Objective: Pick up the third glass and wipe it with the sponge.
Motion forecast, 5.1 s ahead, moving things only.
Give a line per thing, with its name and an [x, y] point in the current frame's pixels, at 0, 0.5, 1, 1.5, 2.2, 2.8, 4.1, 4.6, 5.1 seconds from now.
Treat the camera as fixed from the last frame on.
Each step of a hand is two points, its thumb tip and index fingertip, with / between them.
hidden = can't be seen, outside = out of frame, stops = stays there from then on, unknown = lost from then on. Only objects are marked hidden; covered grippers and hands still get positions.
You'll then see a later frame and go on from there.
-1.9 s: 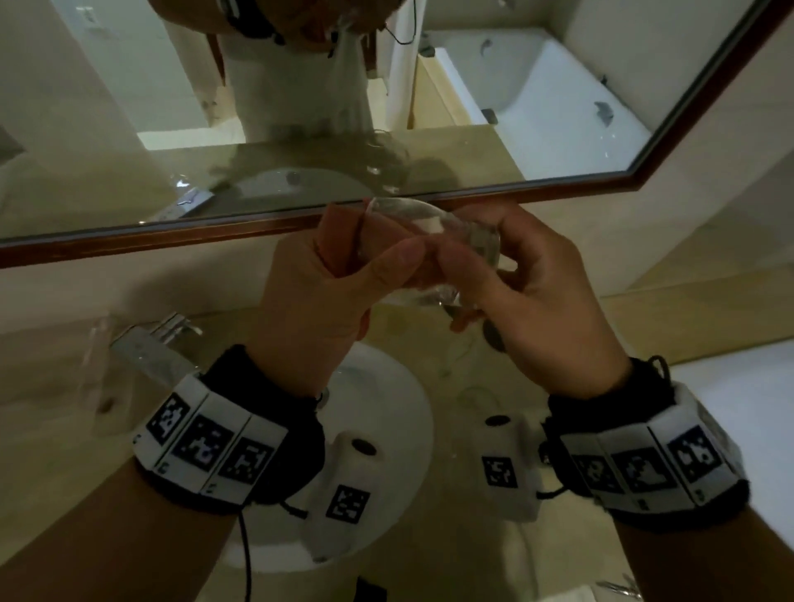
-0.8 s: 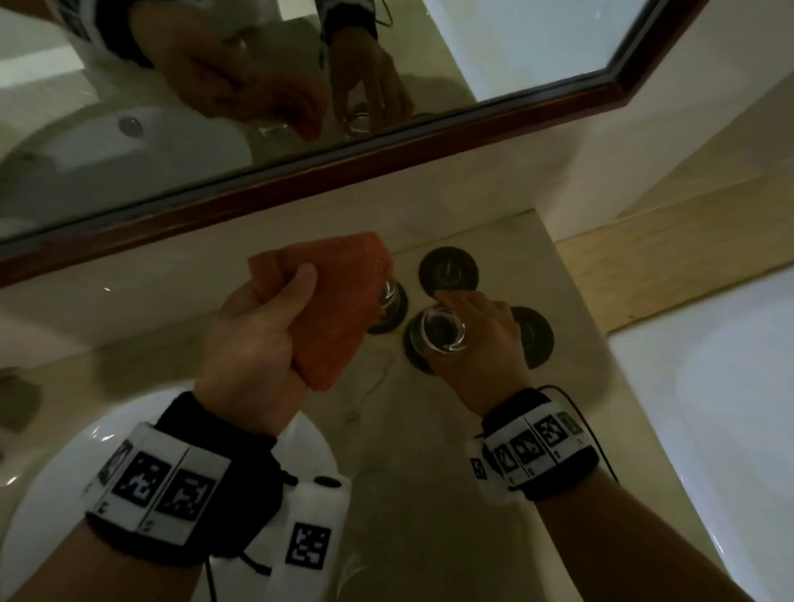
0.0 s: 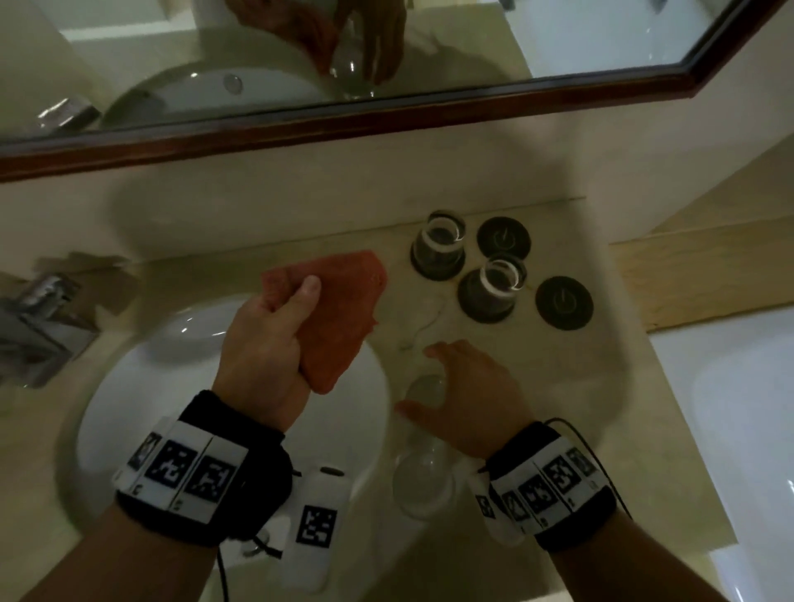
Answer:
orange sponge cloth: [335, 310] [171, 391] outside outside outside outside outside outside outside
clear drinking glass: [428, 402] [394, 385] hidden hidden hidden outside hidden outside hidden
left hand: [314, 281]/[341, 267] [159, 415]/[188, 334] outside unknown
right hand: [393, 402]/[423, 344] [360, 420]/[388, 344] unknown

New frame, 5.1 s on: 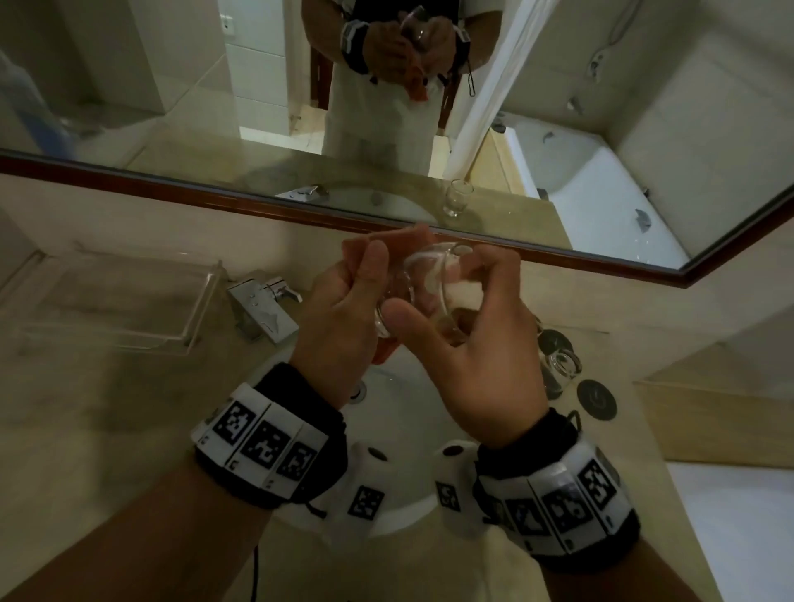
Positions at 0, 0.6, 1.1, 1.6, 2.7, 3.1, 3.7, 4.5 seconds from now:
orange sponge cloth: [395, 273] [394, 284] [417, 310] [379, 306] [374, 315] [376, 315] [374, 324] [388, 329]
clear drinking glass: [429, 289] [470, 298] [444, 319] [418, 308] [403, 315] [402, 321] [405, 326] [415, 333]
left hand: [372, 243]/[420, 244] [383, 251]/[420, 250] [418, 282]/[446, 309] [398, 315]/[415, 317] [398, 313]/[408, 314] [408, 321]/[418, 317] [407, 315]/[411, 335] [414, 334]/[419, 340]
right hand: [389, 304]/[453, 248] [416, 318]/[487, 249] [424, 339]/[439, 277] [415, 309]/[433, 293] [409, 335]/[422, 298] [427, 297]/[422, 314] [407, 348]/[420, 310] [446, 310]/[433, 325]

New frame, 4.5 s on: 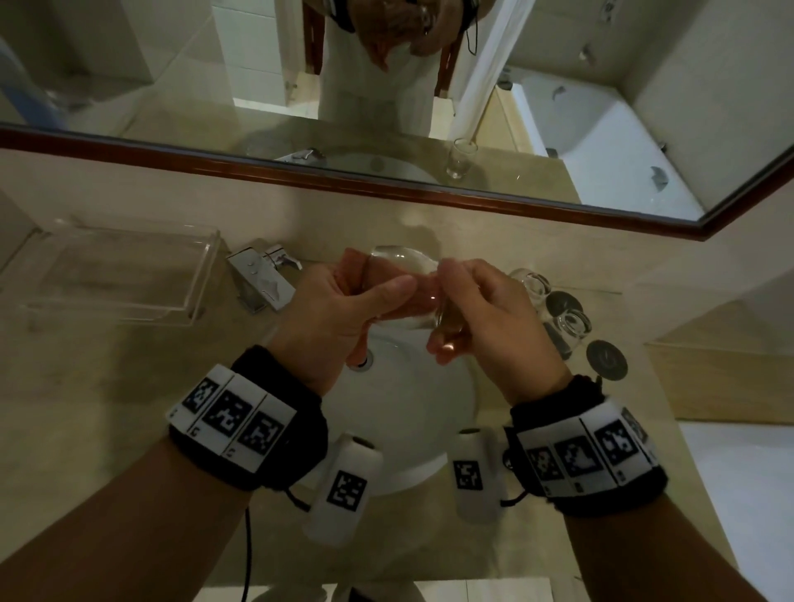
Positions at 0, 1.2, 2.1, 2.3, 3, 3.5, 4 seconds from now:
orange sponge cloth: [382, 281] [379, 270] [369, 278] [373, 273] [448, 292] [614, 294] [593, 286]
clear drinking glass: [412, 285] [411, 262] [392, 264] [396, 260] [474, 279] [712, 299] [663, 297]
left hand: [409, 285]/[415, 291] [350, 226]/[391, 223] [323, 199]/[416, 230] [318, 198]/[416, 229] [414, 210]/[494, 251] [616, 279]/[623, 266] [592, 267]/[588, 261]
right hand: [443, 260]/[431, 279] [391, 290]/[445, 229] [378, 284]/[435, 229] [364, 281]/[429, 215] [437, 308]/[495, 250] [682, 309]/[715, 284] [658, 295]/[681, 284]

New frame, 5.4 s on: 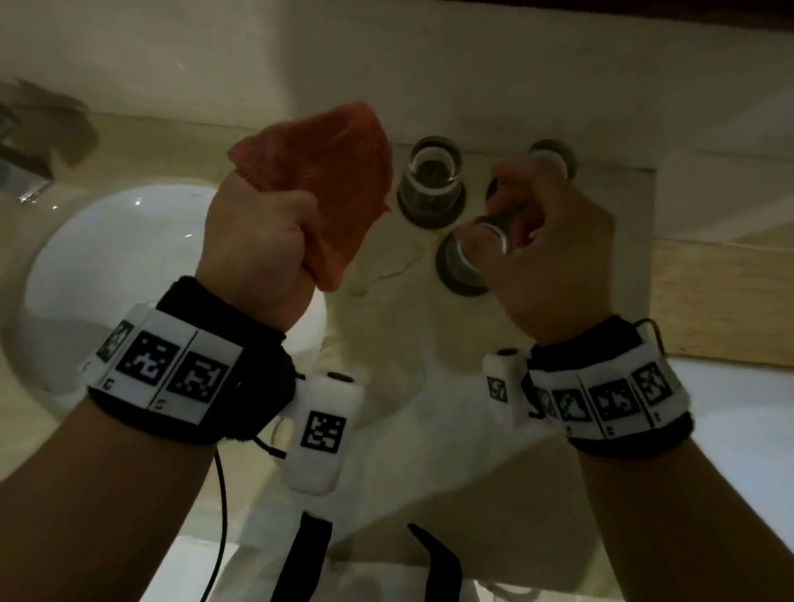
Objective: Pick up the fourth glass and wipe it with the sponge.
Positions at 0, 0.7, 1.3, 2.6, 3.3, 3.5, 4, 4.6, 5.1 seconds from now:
orange sponge cloth: [329, 180] [69, 293] outside outside outside outside outside outside outside
clear drinking glass: hidden [289, 432] outside outside outside outside outside outside outside
left hand: [322, 229]/[338, 134] [73, 343]/[78, 259] outside outside [2, 386]/[12, 274] outside outside outside outside
right hand: [466, 222]/[500, 175] [280, 472]/[284, 389] outside outside outside outside outside outside outside

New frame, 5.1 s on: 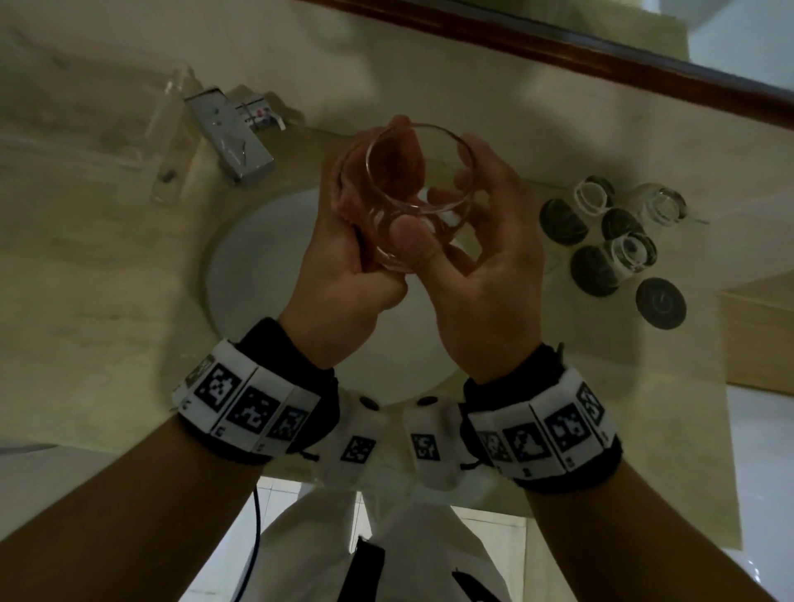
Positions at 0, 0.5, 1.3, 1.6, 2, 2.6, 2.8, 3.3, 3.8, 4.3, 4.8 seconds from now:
orange sponge cloth: [378, 186] [396, 233] [430, 248] [436, 208] [454, 139] [445, 157] [455, 157] [410, 176] [401, 205] [389, 190] [389, 194]
clear drinking glass: [418, 195] [441, 240] [474, 259] [482, 221] [508, 164] [498, 172] [501, 180] [496, 192] [446, 208] [433, 195] [426, 196]
left hand: [405, 286]/[398, 195] [430, 328]/[421, 242] [461, 353]/[452, 224] [473, 320]/[465, 185] [514, 265]/[479, 143] [488, 285]/[467, 149] [494, 287]/[462, 133] [411, 180]/[450, 135] [443, 190]/[485, 194] [419, 169]/[462, 173] [416, 171]/[417, 189]
right hand: [403, 210]/[470, 140] [436, 276]/[484, 212] [525, 287]/[530, 233] [531, 244]/[547, 181] [523, 210]/[576, 134] [524, 190]/[551, 118] [467, 237]/[570, 97] [460, 246]/[518, 123] [435, 231]/[466, 120] [440, 183]/[453, 146] [468, 160]/[460, 147]

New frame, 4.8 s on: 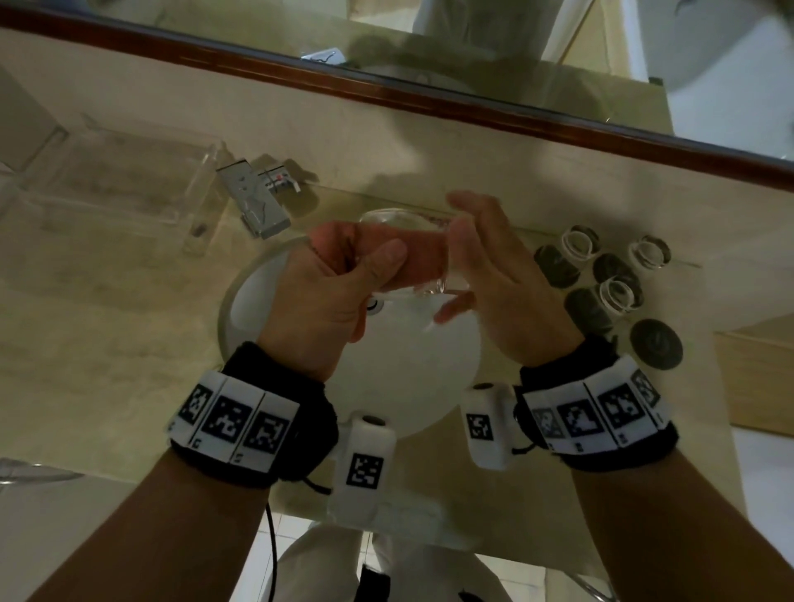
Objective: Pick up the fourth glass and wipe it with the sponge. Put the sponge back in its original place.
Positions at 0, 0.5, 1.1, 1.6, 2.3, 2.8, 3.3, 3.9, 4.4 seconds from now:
orange sponge cloth: [375, 253] [374, 262] [369, 264] [476, 297] [739, 375] [690, 333] [681, 322] [421, 310] [77, 229]
clear drinking glass: [407, 253] [414, 262] [406, 264] [522, 300] [760, 365] [685, 339] [672, 333] [672, 333] hidden
left hand: [394, 236]/[401, 247] [398, 247]/[419, 254] [388, 248]/[404, 264] [490, 269]/[512, 284] [753, 349]/[756, 331] [718, 333]/[692, 314] [690, 321]/[698, 306] [403, 271]/[422, 292] [46, 216]/[37, 214]
right hand: [434, 228]/[435, 214] [427, 240]/[432, 227] [434, 238]/[430, 245] [516, 326]/[546, 273] [733, 369]/[783, 333] [670, 342]/[703, 322] [677, 339]/[718, 319] [460, 300]/[477, 298] [111, 208]/[137, 212]

